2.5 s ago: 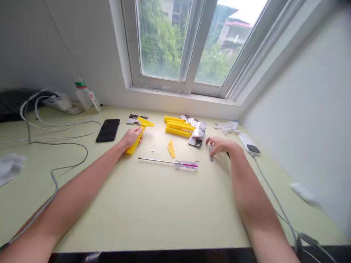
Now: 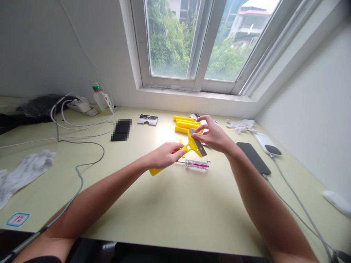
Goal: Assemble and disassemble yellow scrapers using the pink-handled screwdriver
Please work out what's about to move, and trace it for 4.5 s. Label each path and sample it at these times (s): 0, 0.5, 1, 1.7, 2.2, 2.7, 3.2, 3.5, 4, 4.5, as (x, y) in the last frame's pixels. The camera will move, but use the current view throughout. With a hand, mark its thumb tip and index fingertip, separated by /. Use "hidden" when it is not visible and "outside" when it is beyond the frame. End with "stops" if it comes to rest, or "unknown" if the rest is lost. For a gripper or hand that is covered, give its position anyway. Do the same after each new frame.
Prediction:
yellow scraper handle: (178, 154) (175, 151) (173, 155) (166, 177) (162, 174) (163, 176) (155, 168) (158, 170) (161, 173) (161, 175)
grey metal scraper blade: (199, 143) (195, 137) (196, 134) (182, 148) (176, 148) (178, 149) (165, 140) (169, 143) (174, 146) (175, 147)
small yellow clamp plate: (183, 151) (183, 151) (183, 151) (183, 151) (183, 151) (183, 151) (178, 148) (181, 149) (194, 139) (200, 139)
left hand: (188, 151)/(181, 158) (185, 146)/(179, 154) (187, 146)/(183, 150) (176, 164)/(175, 167) (171, 161)/(170, 165) (173, 164)/(172, 167) (164, 153)/(162, 157) (167, 156)/(165, 160) (170, 160)/(169, 163) (171, 161)/(170, 165)
right hand: (192, 135)/(197, 124) (191, 134)/(193, 124) (192, 131)/(193, 122) (182, 147)/(178, 139) (211, 163)/(206, 161) (208, 160)/(206, 160) (180, 154)/(176, 148) (188, 152)/(182, 148) (198, 140)/(196, 140) (201, 141)/(200, 136)

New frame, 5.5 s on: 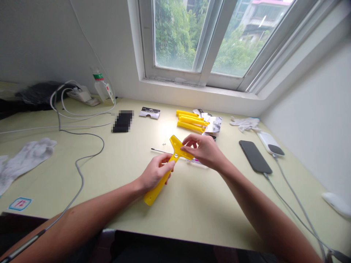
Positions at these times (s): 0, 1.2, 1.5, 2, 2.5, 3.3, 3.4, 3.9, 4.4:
yellow scraper handle: (165, 173) (147, 161) (148, 162) (154, 176) (151, 178) (169, 151) (169, 152) (170, 153) (173, 154)
grey metal scraper blade: hidden (154, 131) (156, 132) (164, 138) (169, 142) (177, 148) (178, 148) (181, 151) (181, 152)
small yellow clamp plate: (182, 148) (154, 134) (154, 135) (166, 146) (173, 150) (176, 149) (176, 149) (181, 152) (179, 153)
left hand: (177, 162)/(176, 163) (155, 135)/(153, 141) (156, 136)/(155, 142) (172, 148)/(168, 155) (174, 151)/(170, 159) (166, 159)/(173, 147) (165, 159)/(173, 149) (168, 159)/(175, 153) (166, 160)/(173, 154)
right hand: (183, 148)/(184, 148) (167, 144)/(166, 145) (168, 144)/(168, 145) (169, 145)/(168, 147) (166, 148)/(165, 142) (200, 142)/(196, 141) (213, 151)/(208, 150) (210, 154)/(209, 155) (209, 155)/(209, 156)

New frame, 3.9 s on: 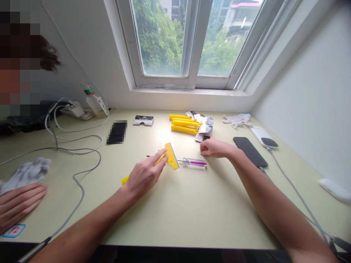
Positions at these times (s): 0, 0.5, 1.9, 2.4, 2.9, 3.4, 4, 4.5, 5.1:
yellow scraper handle: (165, 159) (167, 159) (152, 185) (153, 185) (146, 174) stops
grey metal scraper blade: (175, 155) (175, 156) (159, 146) (162, 147) (148, 139) (149, 140) (151, 142) stops
small yellow clamp plate: (172, 156) (172, 158) (159, 152) (162, 152) (148, 144) (149, 144) stops
pink-handled screwdriver: (185, 161) (185, 161) (185, 161) (185, 161) (185, 158) (211, 127) (201, 130) (200, 133) (191, 140)
small metal screw: (202, 154) (200, 153) (169, 153) (164, 150) (159, 147) (155, 145) (158, 146) stops
left hand: (163, 165)/(169, 158) (161, 166)/(167, 159) (166, 162)/(165, 155) (165, 163)/(165, 156) (154, 153)/(151, 148) (155, 154)/(152, 149) stops
right hand: (205, 155)/(204, 156) (204, 155)/(204, 157) (171, 152)/(170, 154) (170, 150)/(174, 145) (199, 162)/(198, 157) (240, 111)/(235, 112) (230, 118)/(225, 116) (230, 125)/(226, 119) (208, 139)/(210, 123)

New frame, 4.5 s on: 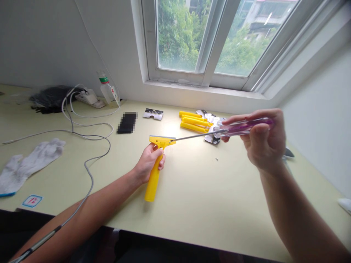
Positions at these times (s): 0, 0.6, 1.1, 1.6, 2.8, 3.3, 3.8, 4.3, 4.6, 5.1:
yellow scraper handle: (156, 169) (155, 168) (155, 166) (155, 167) (153, 163) (152, 163) (153, 164) stops
grey metal scraper blade: (162, 137) (161, 137) (158, 134) (159, 134) (154, 130) (153, 131) (156, 132) stops
small yellow clamp plate: (162, 141) (160, 141) (158, 138) (159, 138) (154, 135) (153, 135) (156, 137) stops
pink-handled screwdriver: (220, 131) (210, 138) (212, 135) (218, 137) (211, 135) (208, 134) (210, 135) (210, 136) (208, 137) (220, 123)
small metal screw: (170, 141) (168, 142) (165, 139) (167, 139) (162, 136) (161, 136) (163, 138) (164, 139) (164, 139) hidden
left hand: (167, 152)/(164, 146) (166, 151)/(163, 144) (164, 149)/(160, 144) (164, 149)/(160, 144) (161, 146)/(157, 142) (161, 147)/(156, 141) (162, 148)/(158, 142) stops
right hand: (258, 126)/(252, 120) (227, 139)/(232, 122) (226, 135)/(230, 120) (234, 136)/(241, 116) (223, 140)/(229, 123) (219, 136)/(225, 117) (221, 134)/(226, 120) (219, 133)/(223, 123) (217, 133)/(219, 125) (235, 125)/(237, 116)

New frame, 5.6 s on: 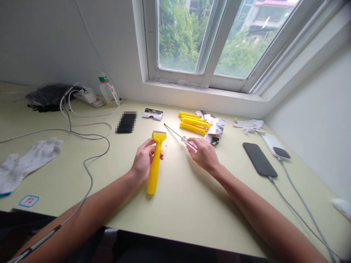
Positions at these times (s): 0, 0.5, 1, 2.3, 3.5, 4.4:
yellow scraper handle: (156, 163) (156, 158) (154, 154) (163, 150) (162, 171) (162, 171)
grey metal scraper blade: (160, 131) (162, 130) (162, 127) (173, 139) (180, 141) (182, 143)
small yellow clamp plate: (159, 136) (161, 133) (161, 131) (171, 141) (177, 145) (180, 147)
tiny metal nut: (166, 145) (165, 147) (174, 132) hidden hidden hidden
left hand: (159, 145)/(160, 141) (162, 143)/(156, 139) (162, 143)/(158, 138) (165, 152)/(173, 146) (174, 155)/(175, 145) (172, 157)/(177, 146)
right hand: (189, 147)/(187, 143) (167, 145)/(167, 149) (178, 132)/(178, 135) (213, 153)/(210, 155) (189, 145)/(189, 142) (175, 148)/(180, 141)

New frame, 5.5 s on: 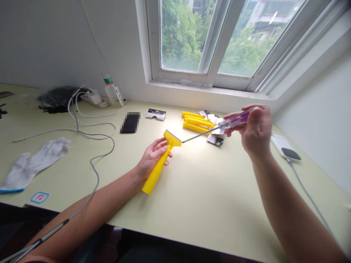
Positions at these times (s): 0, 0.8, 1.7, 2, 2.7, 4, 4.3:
grey metal scraper blade: (174, 135) (174, 136) (171, 134) (171, 134) (170, 133) (167, 130) (167, 131)
small yellow clamp plate: (173, 140) (173, 140) (170, 138) (170, 137) (169, 137) (166, 134) (165, 135)
pink-handled screwdriver: (220, 126) (220, 124) (215, 130) (217, 128) (215, 142) (213, 129) (212, 126)
small metal screw: (169, 137) (170, 138) (167, 136) (167, 137) (167, 136) (163, 134) (163, 135)
left hand: (170, 148)/(169, 139) (170, 148)/(169, 139) (167, 146)/(166, 137) (168, 146)/(167, 137) (166, 144)/(165, 136) (165, 143)/(162, 135) (165, 144)/(162, 135)
right hand: (255, 108)/(246, 110) (271, 107)/(251, 107) (263, 129)/(255, 115) (255, 113)/(256, 116) (242, 141)/(245, 130) (230, 126)/(232, 112) (230, 126)/(240, 101)

